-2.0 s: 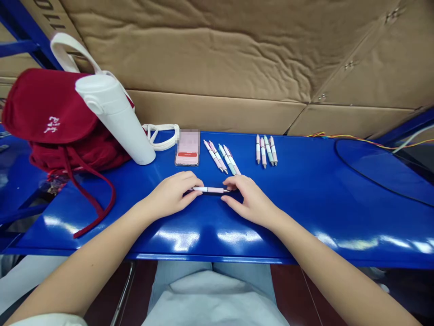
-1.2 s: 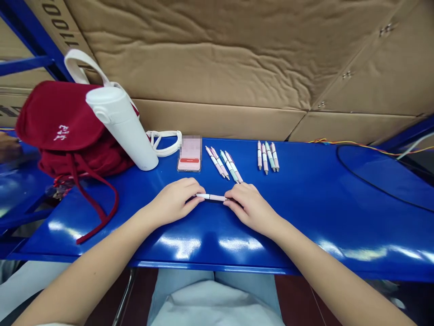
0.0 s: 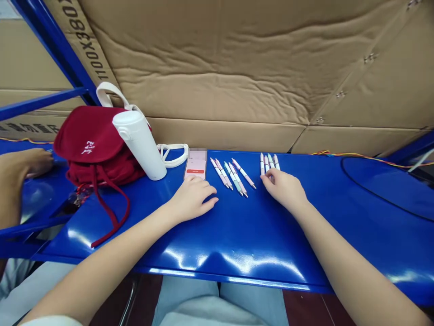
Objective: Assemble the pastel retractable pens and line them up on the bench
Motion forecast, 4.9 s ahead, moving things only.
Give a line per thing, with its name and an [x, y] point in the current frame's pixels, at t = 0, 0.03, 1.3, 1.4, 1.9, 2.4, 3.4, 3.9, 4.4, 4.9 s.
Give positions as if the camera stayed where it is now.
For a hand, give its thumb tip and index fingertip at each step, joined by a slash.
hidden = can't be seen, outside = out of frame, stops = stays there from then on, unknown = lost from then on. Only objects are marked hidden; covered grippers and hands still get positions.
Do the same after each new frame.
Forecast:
pink retractable pen: [262, 166] [262, 166] [218, 200] [217, 200] [221, 202] [220, 204] [219, 201] [212, 200] stops
small metal pen tip: hidden hidden hidden hidden [238, 206] [237, 206] [236, 204] [243, 205] [241, 201] [247, 200]
left hand: [218, 199]/[216, 196] [219, 198]/[218, 195] [226, 204]/[228, 202] [225, 205]/[228, 202] [224, 206]/[229, 199] [225, 208]/[224, 206] [224, 204]/[223, 203] [218, 200]/[216, 200] [220, 201]/[218, 201] [215, 200]/[214, 200]
right hand: [263, 177]/[266, 181] [263, 177]/[267, 180] [237, 205]/[237, 211] [236, 204]/[237, 211] [235, 210]/[237, 206] [239, 206]/[237, 210] [237, 204]/[234, 208] [246, 206]/[244, 207] [243, 204]/[241, 203] [249, 203]/[246, 203]

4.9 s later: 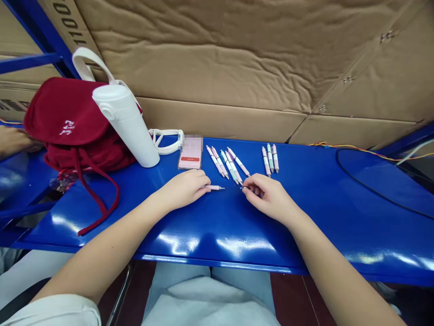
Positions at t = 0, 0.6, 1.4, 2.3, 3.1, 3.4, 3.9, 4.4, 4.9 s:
pink retractable pen: [205, 187] [196, 188] [202, 187] [206, 188] [206, 187] [207, 189] [211, 190] [214, 188] [215, 188]
small metal pen tip: [243, 188] [225, 197] [233, 199] [233, 199] [233, 199] [233, 189] stops
tiny pen spring: hidden [223, 195] [230, 190] [231, 189] [227, 187] hidden hidden hidden hidden
left hand: [211, 188]/[209, 188] [222, 197]/[221, 196] [201, 188]/[201, 184] [206, 189]/[206, 188] [205, 188]/[205, 187] [207, 189]/[207, 189] [210, 191]/[209, 190] stops
right hand: [245, 191]/[242, 191] [227, 199]/[225, 199] [236, 192]/[233, 193] [236, 191]/[232, 191] [236, 198]/[232, 198] [236, 193]/[234, 191] [232, 192]/[228, 192] [235, 192]/[233, 193] [234, 191]/[231, 190]

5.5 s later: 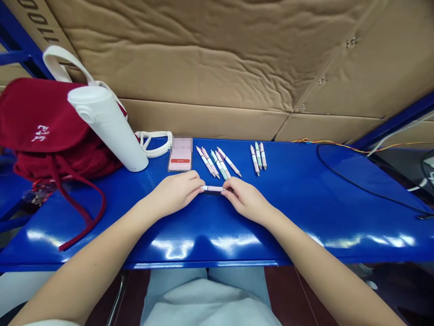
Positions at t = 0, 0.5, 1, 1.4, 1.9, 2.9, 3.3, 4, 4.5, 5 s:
pink retractable pen: [206, 187] [209, 187] [227, 164] stops
pink retractable pen: [255, 160] [255, 160] [255, 160] [255, 159] [205, 187] [205, 189] [205, 190] [202, 189] [196, 188] [190, 191]
left hand: [203, 189]/[204, 188] [207, 185]/[207, 185] [198, 178]/[204, 170] [200, 182]/[203, 181] [210, 192]/[211, 187] [209, 192]/[212, 190] [207, 194]/[213, 190] [204, 191]/[206, 190] [202, 191]/[201, 186] [211, 194]/[211, 195]
right hand: [223, 191]/[223, 193] [224, 191]/[231, 206] [239, 170]/[248, 181] [259, 168]/[262, 173] [221, 191]/[221, 198] [223, 192]/[223, 198] [223, 192]/[223, 198] [229, 191]/[230, 192] [222, 192]/[222, 194] [219, 197]/[219, 198]

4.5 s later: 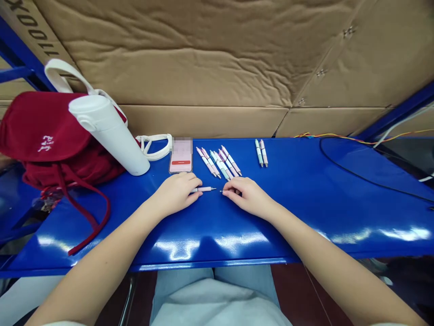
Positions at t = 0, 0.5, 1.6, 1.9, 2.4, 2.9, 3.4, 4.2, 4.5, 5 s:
tiny pen spring: hidden [215, 195] [223, 185] [222, 187] [222, 188] hidden hidden hidden hidden hidden
left hand: [202, 192]/[202, 186] [211, 194]/[212, 195] [200, 189]/[199, 189] [201, 191]/[201, 190] [202, 191]/[201, 190] [199, 189]/[198, 189] [202, 193]/[200, 192] [203, 191]/[203, 192] stops
right hand: [223, 192]/[223, 193] [220, 196]/[220, 198] [230, 186]/[228, 187] [228, 188]/[227, 189] [225, 192]/[222, 187] stops

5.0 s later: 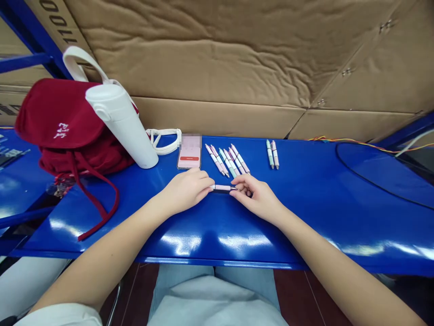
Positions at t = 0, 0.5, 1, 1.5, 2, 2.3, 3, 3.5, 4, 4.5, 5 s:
pink retractable pen: [214, 187] [216, 187] [216, 188] [216, 186] [218, 187] [233, 158] [237, 165] stops
mint green retractable pen: [270, 154] [270, 154] [270, 154] [270, 154] [270, 154] [270, 154] [271, 152] [230, 158] [215, 190] stops
left hand: [212, 188]/[212, 188] [214, 189]/[215, 188] [214, 190]/[215, 188] [214, 188]/[215, 187] [216, 189]/[216, 187] [214, 182]/[221, 169] [218, 191]/[220, 186] [217, 184]/[225, 169] [219, 194]/[214, 194] stops
right hand: [233, 192]/[232, 186] [235, 187]/[231, 193] [234, 188]/[232, 194] [232, 193]/[232, 183] [232, 194]/[230, 195] [244, 178]/[248, 188] [269, 163]/[275, 166] [249, 177]/[248, 183] [232, 194]/[234, 202] [231, 195]/[234, 192] [233, 192]/[232, 196]

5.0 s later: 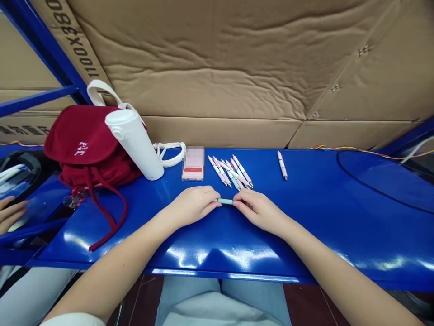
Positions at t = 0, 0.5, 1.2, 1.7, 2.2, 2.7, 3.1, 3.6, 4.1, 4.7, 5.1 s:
mint green retractable pen: [216, 200] [213, 199] [205, 201] [205, 201] [209, 200] [211, 199] [212, 199] [213, 197] [214, 198] [216, 199] [217, 200]
small metal pen tip: [237, 200] [240, 199] [229, 205] [231, 207] [236, 207] [236, 207] [236, 207] [236, 207] [237, 198] stops
tiny pen spring: hidden hidden hidden [229, 201] [237, 195] [237, 196] [234, 199] [232, 195] hidden hidden hidden
left hand: [220, 203]/[219, 202] [217, 200]/[216, 200] [226, 206]/[226, 206] [225, 203]/[224, 202] [210, 201]/[207, 199] [212, 200]/[210, 199] [213, 201]/[210, 200] [213, 199]/[210, 198] [214, 200]/[211, 200] [217, 201]/[213, 202] [217, 201]/[213, 201]
right hand: [235, 202]/[234, 206] [244, 202]/[242, 202] [230, 208]/[227, 209] [232, 207]/[230, 203] [244, 195]/[241, 198] [243, 196]/[241, 199] [241, 199]/[238, 200] [238, 205]/[234, 197] [241, 201]/[238, 201] stops

